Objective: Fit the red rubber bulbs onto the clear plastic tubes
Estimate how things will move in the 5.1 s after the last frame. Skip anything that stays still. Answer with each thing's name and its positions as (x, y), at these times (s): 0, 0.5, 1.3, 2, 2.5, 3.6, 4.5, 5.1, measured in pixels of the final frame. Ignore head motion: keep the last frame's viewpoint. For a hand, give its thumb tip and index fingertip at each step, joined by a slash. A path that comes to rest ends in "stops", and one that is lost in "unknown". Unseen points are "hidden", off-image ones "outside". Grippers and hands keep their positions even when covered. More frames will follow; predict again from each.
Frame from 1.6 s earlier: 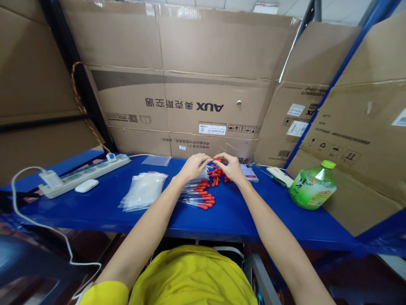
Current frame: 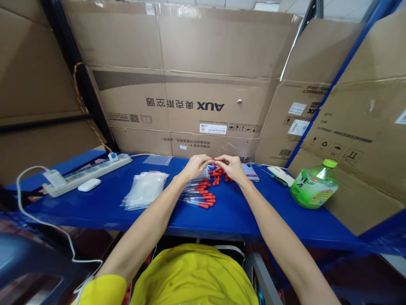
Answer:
left hand: (213, 161)/(215, 164) (208, 153)/(209, 155) (192, 144)/(194, 155) (194, 146)/(195, 156) (184, 143)/(195, 155) (203, 178)/(204, 178) (205, 176)/(207, 176) (207, 162)/(204, 162)
right hand: (215, 162)/(214, 161) (219, 157)/(219, 155) (213, 159)/(214, 160) (212, 160)/(213, 161) (211, 161)/(212, 162) (212, 179)/(212, 180) (212, 176)/(212, 177) (219, 177)/(213, 179)

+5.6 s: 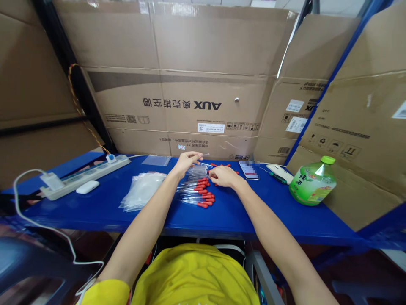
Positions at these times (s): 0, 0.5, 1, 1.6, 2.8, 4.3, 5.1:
red rubber bulb: (211, 175) (217, 155) (215, 155) (216, 158) (210, 157) stops
left hand: (203, 155)/(203, 156) (206, 155)/(207, 154) (208, 156)/(212, 156) (208, 158)/(212, 158) (188, 142)/(192, 154) (188, 144)/(191, 154) (189, 146)/(192, 154)
right hand: (214, 179)/(211, 180) (217, 157)/(216, 156) (216, 156)/(215, 157) (216, 158)/(215, 159) (209, 160)/(209, 158) stops

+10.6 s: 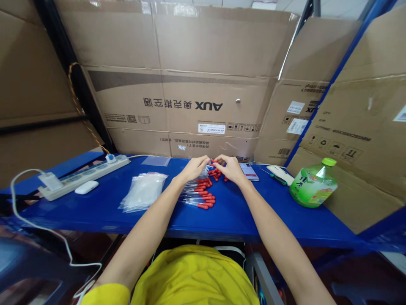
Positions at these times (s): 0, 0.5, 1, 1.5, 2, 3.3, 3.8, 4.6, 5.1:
clear plastic tube: (207, 161) (208, 161) (209, 161) (208, 161) (209, 156) (198, 158) stops
red rubber bulb: (214, 162) (215, 161) (215, 161) (215, 161) (218, 157) (209, 161) stops
left hand: (210, 160)/(210, 166) (211, 161)/(213, 163) (211, 161)/(213, 163) (211, 162)/(214, 161) (207, 153)/(208, 152) (189, 145)/(190, 155) (188, 146)/(189, 155) (184, 144)/(188, 154) (185, 144)/(191, 155)
right hand: (215, 164)/(214, 164) (215, 162)/(214, 162) (215, 162)/(214, 163) (214, 163)/(213, 163) (216, 159)/(215, 159) (208, 164)/(208, 164) (208, 163)/(208, 163) (206, 163)/(205, 161) (207, 163)/(208, 164)

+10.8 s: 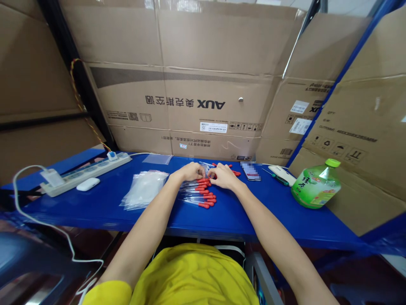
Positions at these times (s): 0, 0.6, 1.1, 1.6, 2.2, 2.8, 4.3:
red rubber bulb: hidden hidden (214, 165) (214, 161) (215, 156) (216, 158) (216, 163)
left hand: (200, 177)/(204, 179) (199, 176)/(204, 177) (201, 177)/(204, 177) (209, 163)/(209, 163) (211, 156)/(211, 159) (212, 159)/(214, 163) (212, 165)/(214, 165)
right hand: (211, 180)/(208, 177) (214, 174)/(209, 170) (216, 168)/(212, 163) (216, 164)/(213, 161) (215, 159)/(214, 157) (215, 160)/(213, 159) (214, 165)/(213, 164)

